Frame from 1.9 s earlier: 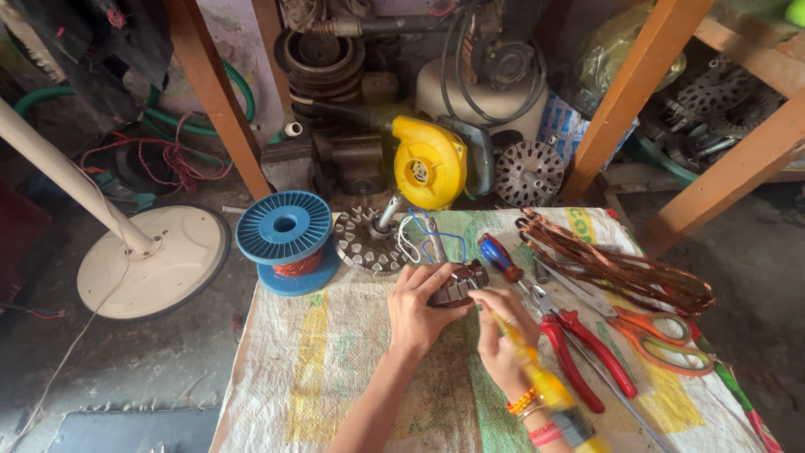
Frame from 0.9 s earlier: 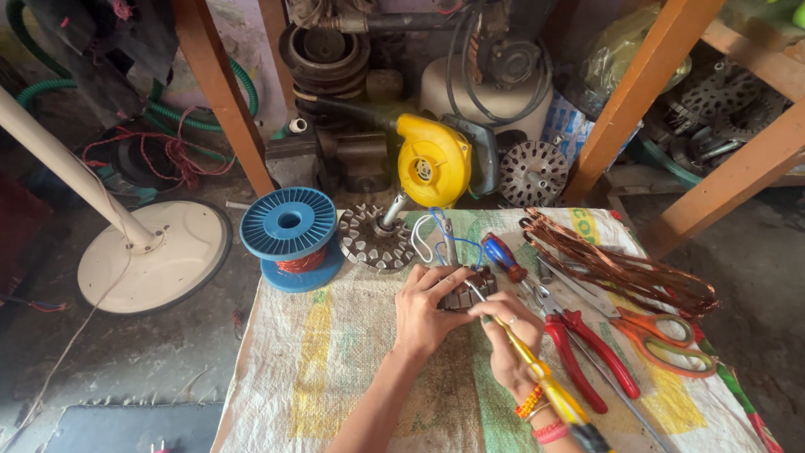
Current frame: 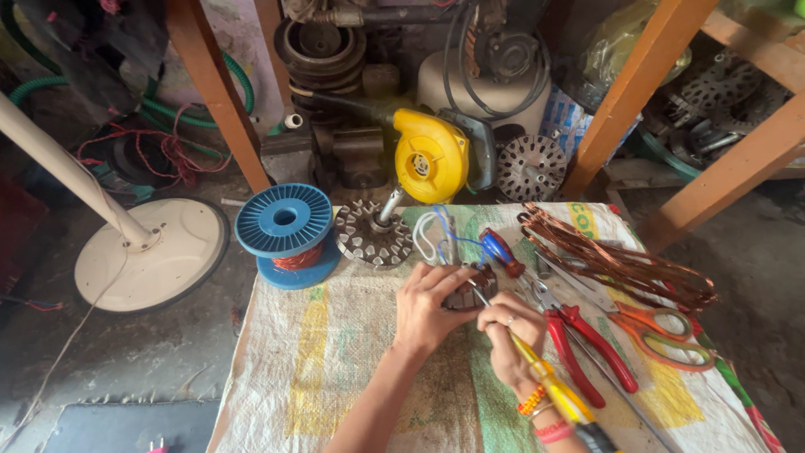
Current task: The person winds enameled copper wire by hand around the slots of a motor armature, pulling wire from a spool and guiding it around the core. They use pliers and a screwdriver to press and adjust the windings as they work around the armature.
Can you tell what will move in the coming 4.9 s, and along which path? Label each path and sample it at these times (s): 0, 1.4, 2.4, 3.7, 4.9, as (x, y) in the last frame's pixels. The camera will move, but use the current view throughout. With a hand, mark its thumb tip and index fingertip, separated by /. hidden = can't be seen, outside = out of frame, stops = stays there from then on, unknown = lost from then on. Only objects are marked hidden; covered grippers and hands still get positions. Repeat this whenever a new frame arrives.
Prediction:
copper-wound motor armature: (467, 287) (472, 289) (474, 293) (484, 301) (492, 306)
yellow-handled screwdriver: (543, 370) (566, 374) (605, 332) (614, 308) (617, 307)
left hand: (477, 311)/(470, 268) (488, 312)/(475, 265) (484, 317)/(484, 268) (495, 324)/(501, 287) (495, 331)/(503, 293)
right hand: (492, 317)/(485, 327) (531, 289)/(505, 274) (519, 309)/(517, 312) (544, 269)/(513, 288) (569, 278)/(514, 277)

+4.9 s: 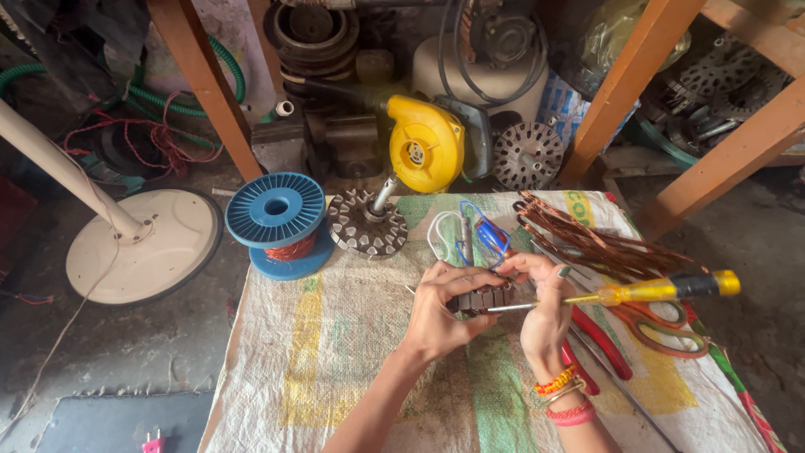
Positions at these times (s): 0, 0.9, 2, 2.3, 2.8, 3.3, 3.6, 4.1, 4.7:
copper-wound motor armature: (488, 296) (473, 286) (470, 284) (470, 284) (452, 266) (453, 265) (453, 261) (458, 262) (461, 262)
yellow-handled screwdriver: (613, 296) (583, 267) (580, 264) (569, 252) (586, 318) (491, 321) (510, 309) (557, 374) (557, 374)
left hand: (491, 321)/(498, 282) (485, 312)/(485, 274) (478, 318)/(485, 270) (479, 319)/(482, 272) (458, 279)/(455, 237) (458, 277)/(453, 235) (464, 291)/(453, 230) (471, 280)/(456, 238) (473, 275)/(452, 244)
right hand: (565, 267)/(509, 267) (542, 245)/(500, 247) (521, 246)/(494, 240) (520, 238)/(499, 240) (544, 243)/(523, 240) (514, 274)/(513, 233) (536, 261)/(597, 217) (500, 301)/(480, 268) (496, 308)/(489, 280)

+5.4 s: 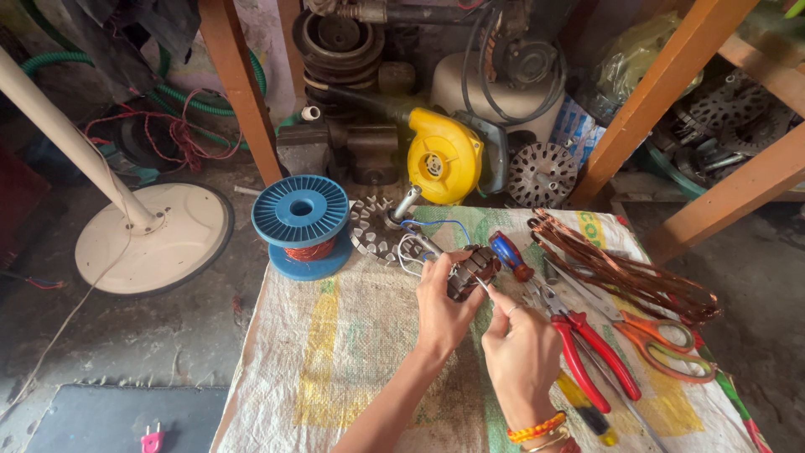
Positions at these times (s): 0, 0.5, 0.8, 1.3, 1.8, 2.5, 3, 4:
thin white insulation strip: (482, 284) (485, 288) (481, 288) (480, 286) (481, 286) (498, 296) hidden hidden
left hand: (482, 288)/(466, 258) (482, 291)/(467, 257) (478, 289)/(463, 259) (475, 287)/(460, 256) (478, 290)/(462, 257) (477, 292)/(464, 255) (483, 299)/(473, 260) (484, 312)/(481, 259)
right hand: (501, 310)/(497, 290) (499, 307)/(500, 299) (487, 305)/(486, 299) (490, 301)/(487, 293) (485, 295)/(486, 294) (520, 307)/(520, 302) (506, 291)/(510, 270) (493, 296)/(493, 290)

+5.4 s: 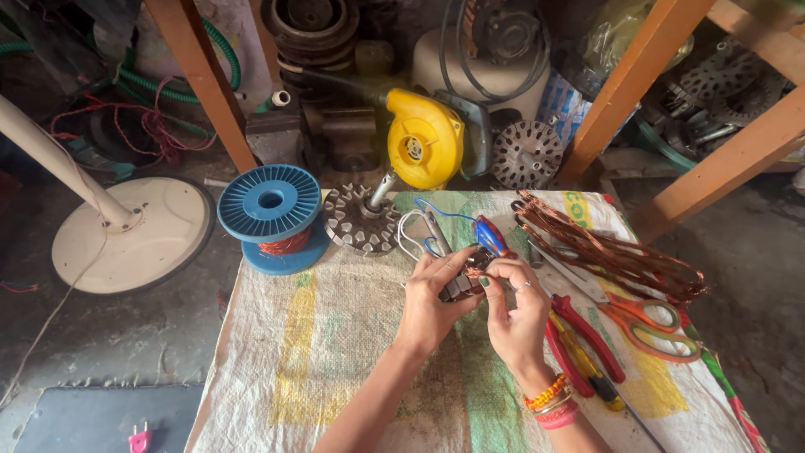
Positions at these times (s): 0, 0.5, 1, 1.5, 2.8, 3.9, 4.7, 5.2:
copper-wound motor armature: (465, 276) (470, 283) (476, 287) (479, 288) (461, 270) (477, 284) (481, 295) (486, 293)
red-handled cutting pliers: (571, 327) (571, 327) (571, 327) (571, 327) (563, 328) (609, 280) (521, 348) (502, 350)
left hand: (473, 304)/(471, 247) (479, 310)/(478, 249) (482, 314)/(483, 257) (484, 314)/(481, 265) (472, 291)/(452, 252) (484, 309)/(465, 260) (489, 324)/(483, 283) (486, 323)/(485, 277)
right hand: (488, 275)/(492, 273) (489, 279)/(491, 269) (489, 278)/(496, 261) (511, 269)/(511, 263) (560, 282)/(567, 272) (598, 313)/(596, 260) (546, 368)/(525, 325) (527, 348)/(483, 339)

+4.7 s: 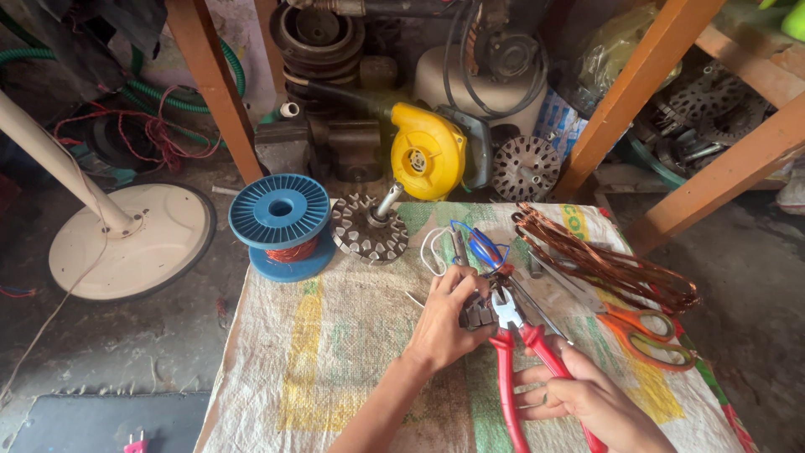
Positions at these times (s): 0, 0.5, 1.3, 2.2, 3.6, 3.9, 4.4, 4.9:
copper-wound motor armature: (481, 305) (486, 302) (486, 301) (487, 308) (495, 322) (496, 322) (496, 321) (491, 312)
red-handled cutting pliers: (526, 355) (515, 353) (514, 354) (565, 342) (578, 355) (573, 350) (569, 350) (591, 300)
left hand: (488, 333)/(483, 292) (486, 333)/(485, 287) (490, 328)/(484, 284) (488, 332)/(490, 291) (490, 347)/(505, 306) (488, 347)/(504, 305) (489, 347)/(499, 305) (490, 339)/(495, 287)
right hand: (545, 377)/(524, 335) (527, 357)/(483, 348) (520, 380)/(477, 351) (561, 331)/(538, 357) (601, 365)/(563, 388) (597, 363)/(558, 388) (585, 365)/(567, 387) (588, 318)/(582, 324)

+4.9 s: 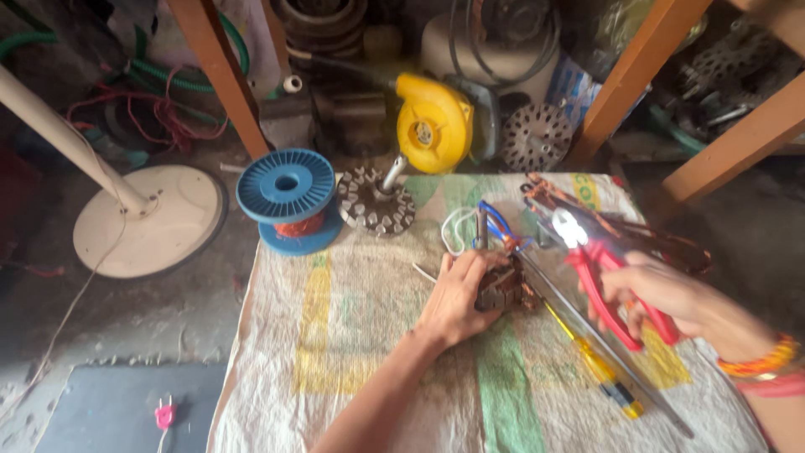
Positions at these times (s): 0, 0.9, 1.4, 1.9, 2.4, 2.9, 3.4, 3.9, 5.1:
copper-wound motor armature: (499, 284) (490, 269) (488, 266) (483, 260) (479, 263) (484, 265) (451, 239) (451, 237) (461, 232)
yellow-handled screwdriver: (586, 351) (586, 351) (586, 351) (586, 351) (586, 351) (586, 351) (586, 351) (586, 351) (552, 314)
red-handled cutting pliers: (600, 271) (590, 296) stops
left hand: (498, 311)/(504, 260) (494, 291)/(487, 240) (484, 290)/(481, 237) (485, 287)/(486, 238) (484, 288)/(477, 237) (490, 292)/(490, 243) (457, 257)/(441, 213) (457, 257)/(441, 214) (461, 250)/(440, 210)
right hand: (598, 289)/(592, 295) (492, 277)/(510, 243) (505, 274)/(521, 244) (510, 265)/(515, 262) (504, 252)/(509, 233) (523, 242)/(521, 241) (498, 264)/(498, 243) (523, 273)/(519, 257) (541, 325)/(549, 316)

